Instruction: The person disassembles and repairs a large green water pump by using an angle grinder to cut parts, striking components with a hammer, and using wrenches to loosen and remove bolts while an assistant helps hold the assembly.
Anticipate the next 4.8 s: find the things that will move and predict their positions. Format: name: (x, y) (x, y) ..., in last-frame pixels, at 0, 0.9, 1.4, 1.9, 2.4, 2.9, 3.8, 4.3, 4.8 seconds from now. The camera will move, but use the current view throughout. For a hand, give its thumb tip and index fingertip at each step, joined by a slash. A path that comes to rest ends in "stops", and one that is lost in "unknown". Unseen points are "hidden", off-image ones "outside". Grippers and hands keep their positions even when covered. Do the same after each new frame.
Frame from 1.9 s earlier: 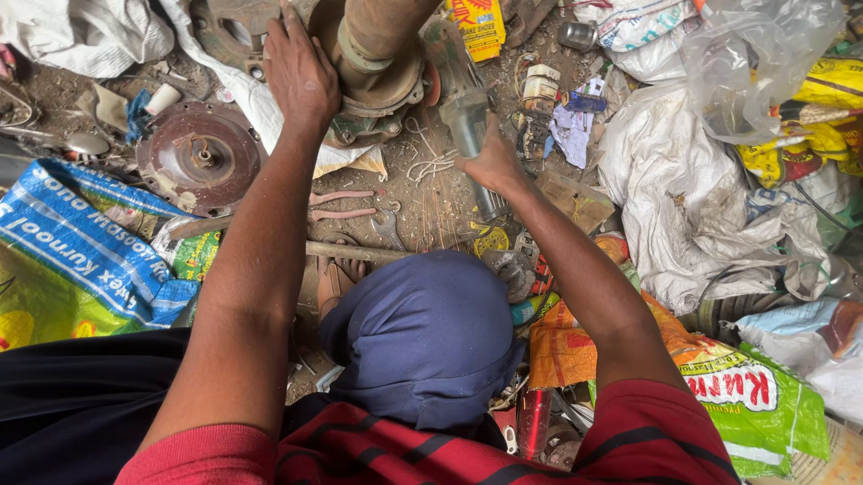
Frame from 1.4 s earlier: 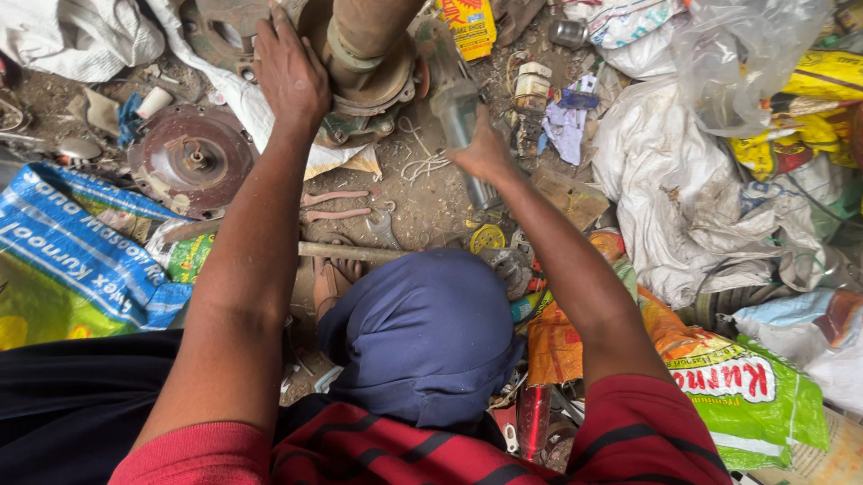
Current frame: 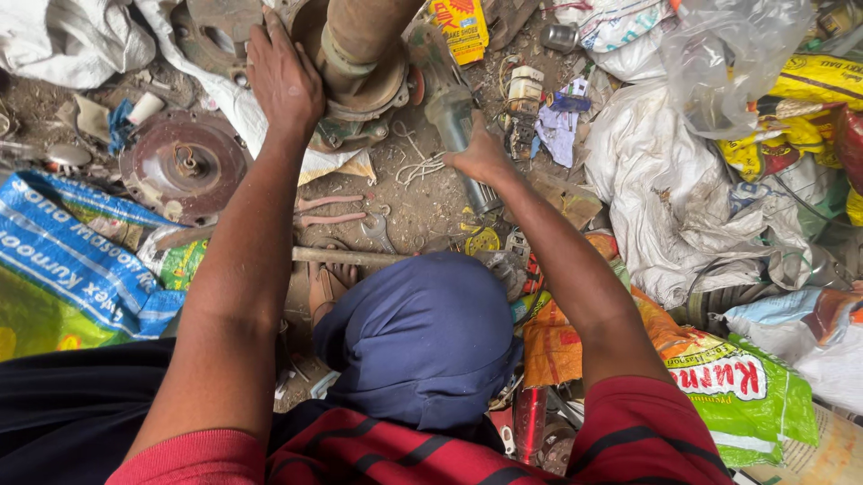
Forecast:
angle grinder with red disc: (449, 106) (465, 206) (487, 185) (471, 184) (454, 189) (464, 180) stops
hammer with wooden handle: (326, 256) (326, 256) (326, 256) (326, 256) (326, 256) (326, 256) (334, 247) (512, 188) (519, 158)
flat metal chisel: (185, 236) (185, 236) (185, 236) (185, 236) (185, 236) (185, 236) (163, 242) (264, 180) (359, 121)
left hand: (298, 44)/(265, 9) (338, 114)/(327, 73) (437, 269)/(468, 247) (367, 267)/(371, 244) (309, 233)/(321, 209) (282, 244)/(295, 223) (193, 277)/(202, 244) (389, 161)/(369, 123) (429, 66)/(421, 62)
right hand: (448, 162)/(480, 109) (450, 230)/(453, 214) (468, 208)/(454, 202) (451, 185)/(454, 183) (442, 181)/(447, 183) (381, 247)/(389, 231) (338, 264)/(337, 244) (484, 202)/(478, 191) (502, 164)/(497, 165)

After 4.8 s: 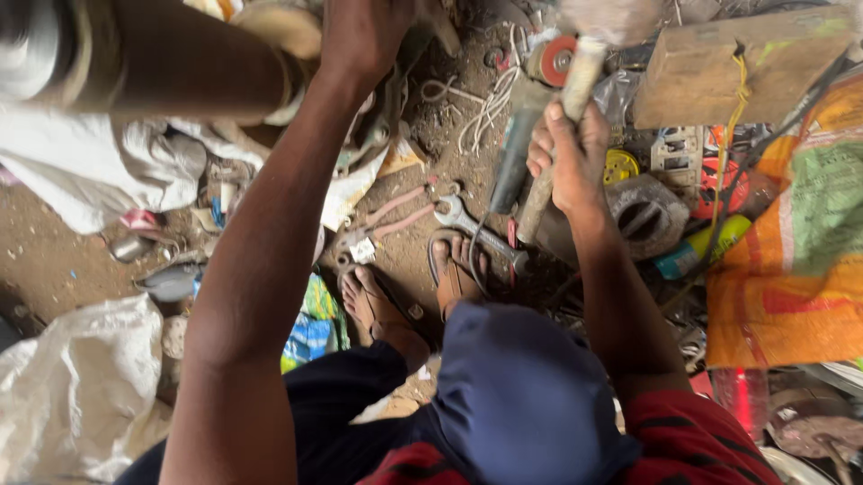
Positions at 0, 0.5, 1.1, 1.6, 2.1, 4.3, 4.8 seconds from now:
hammer with wooden handle: (576, 88) (544, 18) (533, 4) outside (564, 29) outside (452, 181)
flat metal chisel: (361, 145) outside outside outside outside hidden hidden
left hand: (405, 1)/(395, 2) (421, 14)/outside (420, 22)/outside (425, 16)/outside (444, 10)/outside (417, 8)/outside outside
right hand: (556, 105)/(554, 103) (528, 71)/(530, 62) (526, 49)/(524, 56) (525, 18)/(518, 41) outside/(564, 4) (468, 1)/outside (489, 233)/(487, 217)

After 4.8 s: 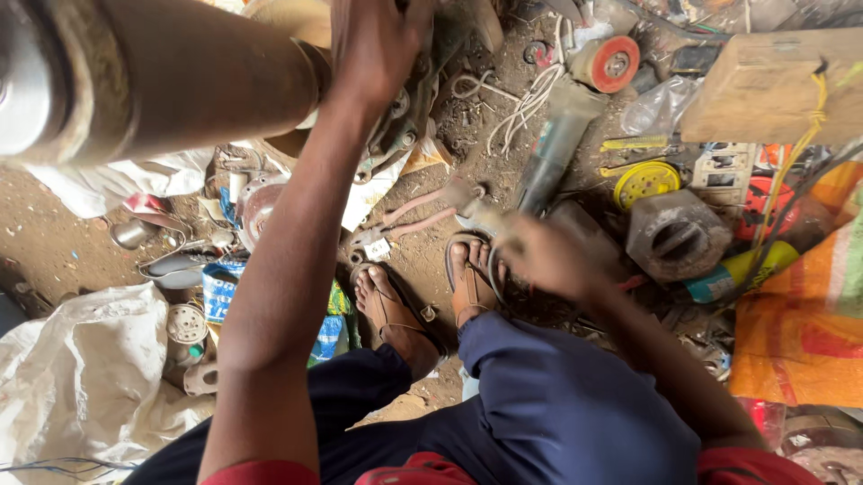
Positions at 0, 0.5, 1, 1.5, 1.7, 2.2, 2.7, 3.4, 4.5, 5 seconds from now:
hammer with wooden handle: (488, 222) (448, 289) stops
pliers with pink handles: (402, 222) (400, 240) (443, 267) (443, 166) (434, 154) (457, 131) (450, 115) (431, 122) hidden (494, 182)
left hand: outside (387, 265)/(375, 235) (357, 292)/(344, 268) (439, 200)/(426, 189) (428, 193)/(401, 173) (469, 185)/(456, 171) (459, 129)/(472, 136) (437, 137)/(463, 140) (519, 177)/(539, 166) (505, 256)/(445, 182)
right hand: (506, 252)/(504, 234) (432, 244)/(424, 228) (465, 264)/(448, 250) (477, 208)/(445, 184) (479, 196)/(435, 177) (515, 133)/(478, 107) (486, 154)/(493, 132) (487, 173)/(498, 105) unknown

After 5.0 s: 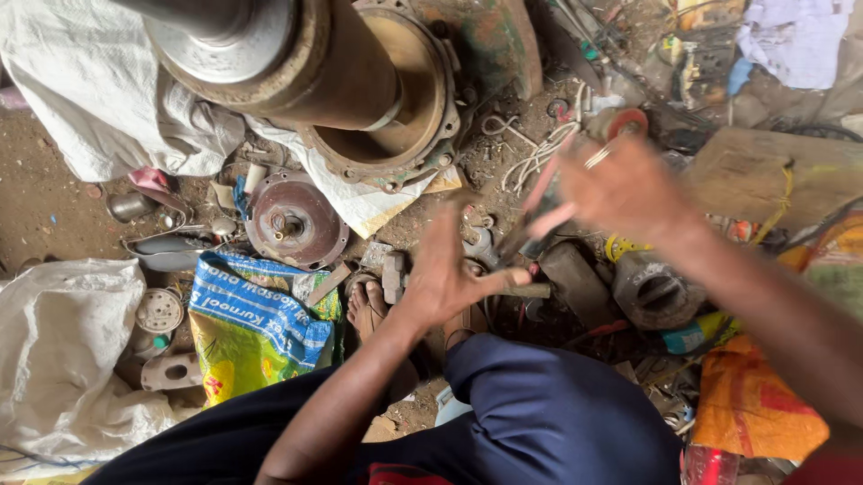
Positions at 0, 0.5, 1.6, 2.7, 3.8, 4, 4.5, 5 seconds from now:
pliers with pink handles: (537, 209) (326, 300) (227, 300) (226, 295) (231, 292) (231, 291) (234, 289) (240, 293)
left hand: (516, 281)/(471, 206) (325, 329)/(327, 296) (240, 314)/(243, 320) (236, 310)/(242, 315) (244, 308)/(248, 315) (244, 310)/(249, 314) (244, 305)/(249, 310) (252, 309)/(255, 315)
right hand: (555, 181)/(573, 180) (479, 110)/(476, 86) (458, 107)/(460, 86) (463, 112)/(461, 92) (463, 115)/(459, 86) (461, 108)/(468, 88) (468, 112)/(457, 94) (465, 185)/(470, 166)

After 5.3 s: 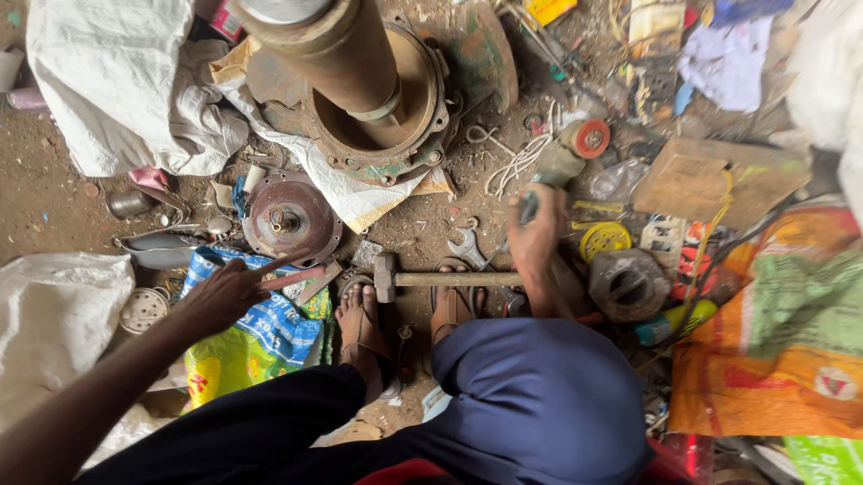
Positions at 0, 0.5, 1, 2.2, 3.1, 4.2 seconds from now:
angle grinder with red disc: (553, 172) (574, 174) (564, 202) (517, 180) (515, 174) (522, 165)
pliers with pink handles: (267, 279) (332, 280) (312, 294) stops
left hand: (269, 297)/(267, 275) (341, 300)/(339, 270) (512, 326)/(521, 288) (338, 95)/(297, 75) (343, 95)/(307, 78) (336, 100)/(307, 82)
right hand: (507, 201)/(524, 187) (546, 198)/(559, 182) (525, 263)/(536, 199) (508, 239)/(529, 183) (504, 229)/(523, 178) (509, 222)/(549, 151)

